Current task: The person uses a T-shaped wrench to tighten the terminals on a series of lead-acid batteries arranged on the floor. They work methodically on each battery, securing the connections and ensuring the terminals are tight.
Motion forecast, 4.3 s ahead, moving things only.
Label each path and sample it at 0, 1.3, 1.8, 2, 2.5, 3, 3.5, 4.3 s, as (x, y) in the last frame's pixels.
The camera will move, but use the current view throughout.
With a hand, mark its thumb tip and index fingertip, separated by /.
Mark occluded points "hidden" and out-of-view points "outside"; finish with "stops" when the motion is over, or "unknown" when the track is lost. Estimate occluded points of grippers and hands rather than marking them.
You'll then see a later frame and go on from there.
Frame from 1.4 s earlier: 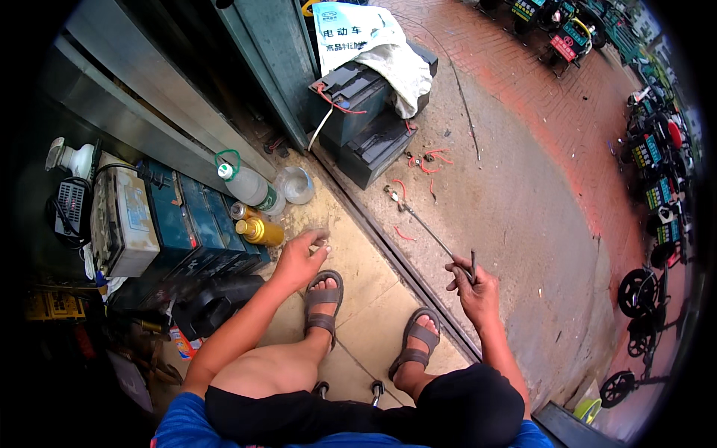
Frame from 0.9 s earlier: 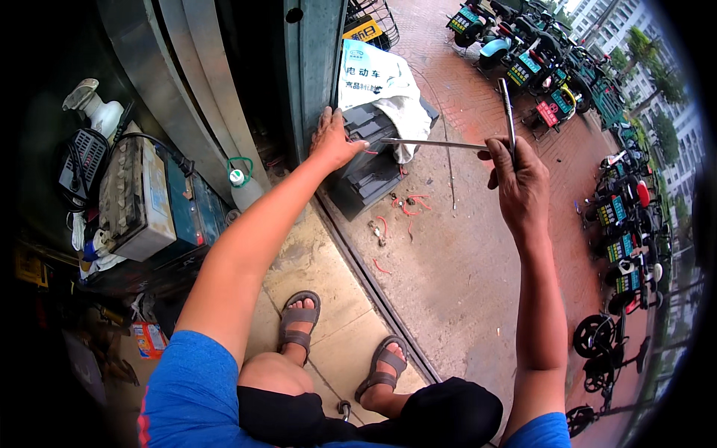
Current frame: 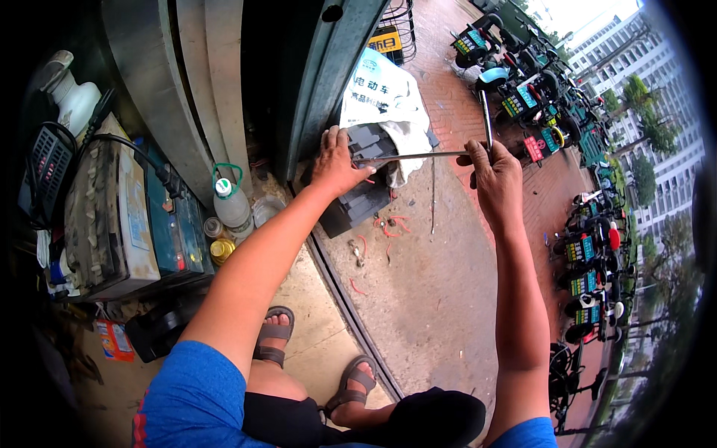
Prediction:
metal T-shaped socket wrench: (431, 155) (403, 119) (407, 124) (430, 124) (416, 104) (403, 101) (411, 103) (417, 118)
short white cable: (377, 195) (377, 195) (377, 195) (377, 195) (377, 195) (377, 195) (377, 195) (360, 192)
left hand: (368, 169)/(344, 128) (355, 179)/(344, 131) (349, 177)/(335, 124) (368, 157)/(368, 120) (386, 139)/(384, 137) (385, 133)/(378, 134) (392, 138)/(386, 139) (356, 173)/(340, 155)
right hand: (471, 141)/(469, 155) (428, 77)/(439, 78) (426, 60)/(432, 72) (467, 91)/(462, 75) (464, 75)/(435, 63) (397, 112)/(395, 105) (396, 112)/(398, 105) (409, 114)/(406, 107)

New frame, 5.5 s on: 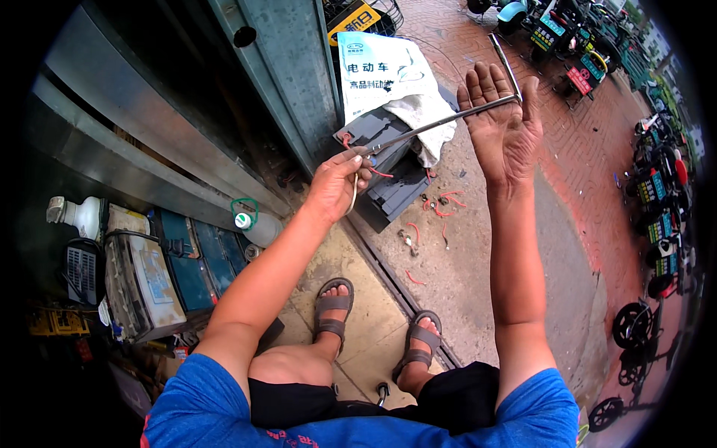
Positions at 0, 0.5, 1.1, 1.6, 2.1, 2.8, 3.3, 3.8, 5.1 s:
metal T-shaped socket wrench: (448, 119) (452, 130) (456, 137) (459, 140) (526, 163) (525, 211) (513, 237) (502, 242) (531, 212)
short white cable: (354, 193) (359, 187) (361, 187) (365, 181) hidden hidden (408, 222) stops
white rag: (430, 123) (430, 123) (430, 123) (430, 123) (430, 123) (430, 123) (446, 119) (391, 82) outside
blue and white printed plastic bag: (375, 72) (375, 72) (375, 72) (375, 72) (375, 72) (375, 72) (381, 60) (349, 53) (365, 74)
left hand: (358, 158)/(365, 150) (364, 158)/(369, 150) (366, 158)/(369, 149) (370, 154)/(372, 146) (449, 178)/(446, 174) (428, 210)/(428, 198) (409, 127)/(411, 99) (361, 71)/(354, 74) (395, 153)/(375, 108)
right hand: (525, 82)/(494, 70) (538, 98)/(525, 97) (542, 109)/(534, 122) (538, 118)/(534, 108) (596, 145)/(595, 139) (574, 222)/(574, 222) (562, 237)/(560, 237) (554, 236)/(550, 228) (563, 203)/(549, 193)

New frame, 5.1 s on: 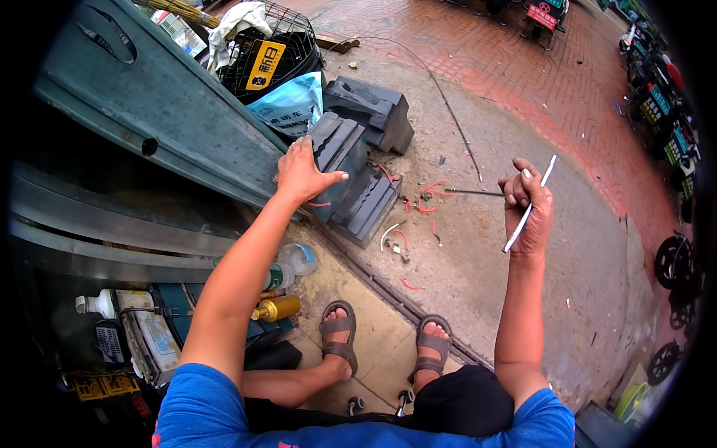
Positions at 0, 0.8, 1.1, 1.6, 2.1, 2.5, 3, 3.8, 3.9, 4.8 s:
metal T-shaped socket wrench: (493, 194) (422, 165) (413, 156) (406, 131) (406, 136) (391, 133) (402, 138) (394, 134) (391, 136) (437, 145)
left hand: (339, 174)/(308, 136) (336, 174)/(309, 134) (335, 176)/(308, 135) (377, 221)/(363, 188) (381, 218)/(367, 190) (381, 219)/(367, 189) (385, 201)/(370, 174) (400, 142)/(398, 142) (395, 140)/(390, 140) (393, 186)/(393, 168)
right hand: (528, 171)/(512, 162) (441, 136)/(427, 130) (419, 131)/(406, 131) (399, 87)/(398, 92) (402, 97)/(406, 99) (381, 99)/(377, 95) (412, 79)/(395, 91) (388, 118)/(389, 113) (387, 120)/(388, 114) (469, 115)/(457, 106)

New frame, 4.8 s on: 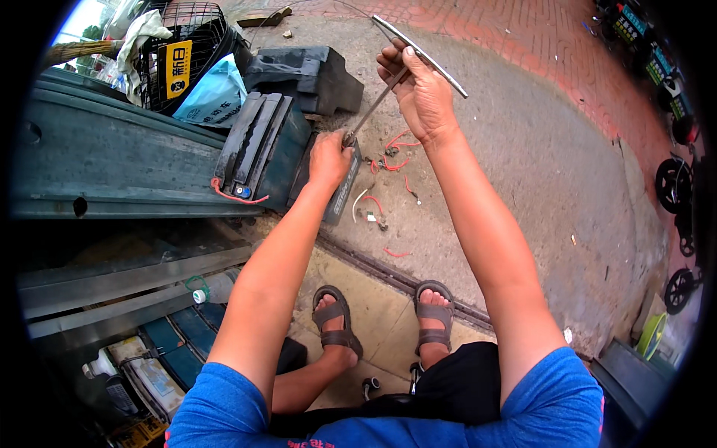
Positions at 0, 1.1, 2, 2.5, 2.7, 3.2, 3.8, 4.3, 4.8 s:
metal T-shaped socket wrench: (385, 94) (336, 101) (324, 102) (318, 100) (316, 101) (301, 103) (307, 94) (284, 114) (181, 198)
left hand: (350, 151)/(345, 130) (361, 166)/(352, 137) (348, 173)/(330, 149) (350, 174)/(335, 151) (350, 175)/(335, 151) (348, 175)/(331, 151) (351, 174)/(335, 150) (351, 204)/(346, 181) (252, 170)/(221, 163)
right hand: (411, 49)/(395, 43) (352, 47)/(337, 49) (321, 52)/(314, 58) (309, 53)/(301, 60) (306, 53)/(298, 60) (277, 62)/(277, 73) (293, 71)/(299, 81) (289, 41)/(296, 58) (146, 142)/(169, 144)

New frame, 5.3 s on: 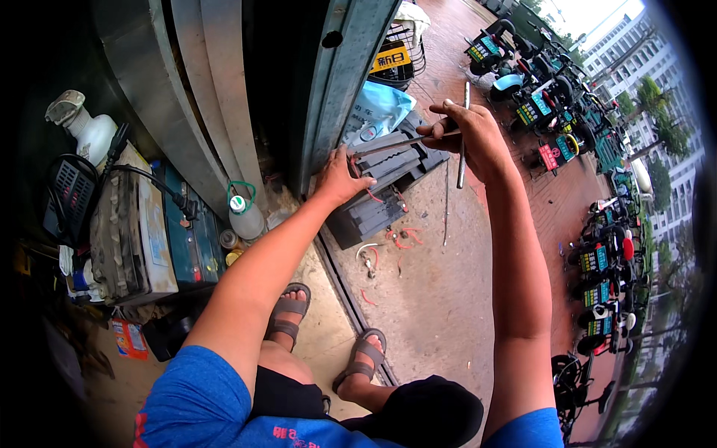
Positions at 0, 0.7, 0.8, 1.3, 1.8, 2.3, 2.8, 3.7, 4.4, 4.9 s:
metal T-shaped socket wrench: (409, 142) (390, 119) (396, 120) (399, 119) (391, 110) (390, 105) (400, 96) (401, 103) (404, 115) (494, 220)
short red cable: (370, 193) (370, 193) (370, 193) (370, 193) (370, 193) (370, 193) (370, 193) (370, 193) (360, 185) (386, 265)
left hand: (370, 181)/(343, 144) (374, 190)/(346, 144) (375, 191)/(347, 145) (373, 190)/(351, 148) (352, 165)/(345, 135) (376, 133)/(373, 132) (376, 135)/(373, 131) (382, 130)/(378, 130) (357, 155)/(352, 146) (399, 234)/(395, 229)
right hand: (447, 101)/(431, 111) (420, 68)/(424, 65) (426, 72)/(432, 68) (386, 53)/(404, 66) (420, 55)/(400, 65) (410, 75)/(441, 62) (384, 99)/(395, 90) (388, 101)/(397, 93) (411, 102)/(405, 100) (504, 207)/(498, 201)

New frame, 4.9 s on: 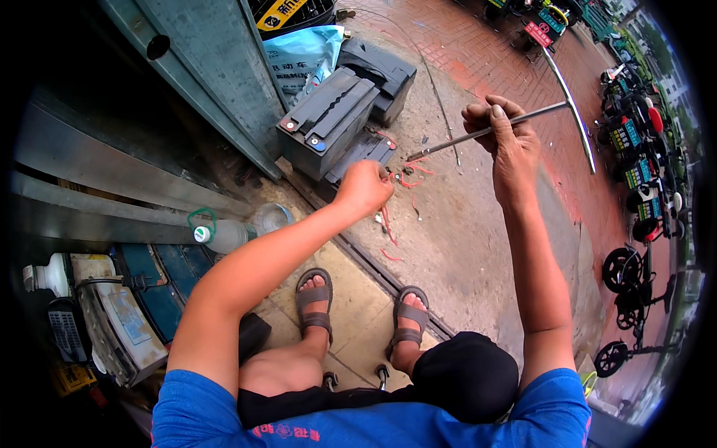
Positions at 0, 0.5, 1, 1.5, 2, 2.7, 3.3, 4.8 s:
metal T-shaped socket wrench: (488, 130) (471, 219) (465, 232) (467, 239) (474, 246) (467, 255) (469, 252) (473, 251)
dark gray lead-acid battery: (328, 116) (328, 116) (338, 111) (344, 122) (351, 168) (397, 232) (400, 201) (393, 203)
short red cable: (387, 222) (385, 205) (385, 205) (385, 205) (385, 205) hidden hidden hidden
left hand: (385, 183)/(381, 178) (385, 198)/(388, 180) (323, 99)/(317, 93) (345, 109)/(339, 112) (339, 153)/(334, 156) (398, 234)/(393, 239) (397, 202)/(391, 189) (415, 71)/(410, 38)
right hand: (494, 109)/(484, 102) (480, 206)/(476, 201) (475, 219)/(471, 214) (471, 228)/(467, 221) (481, 234)/(477, 228) (490, 247)/(488, 238) (500, 240)/(487, 232) (499, 238)/(484, 237)

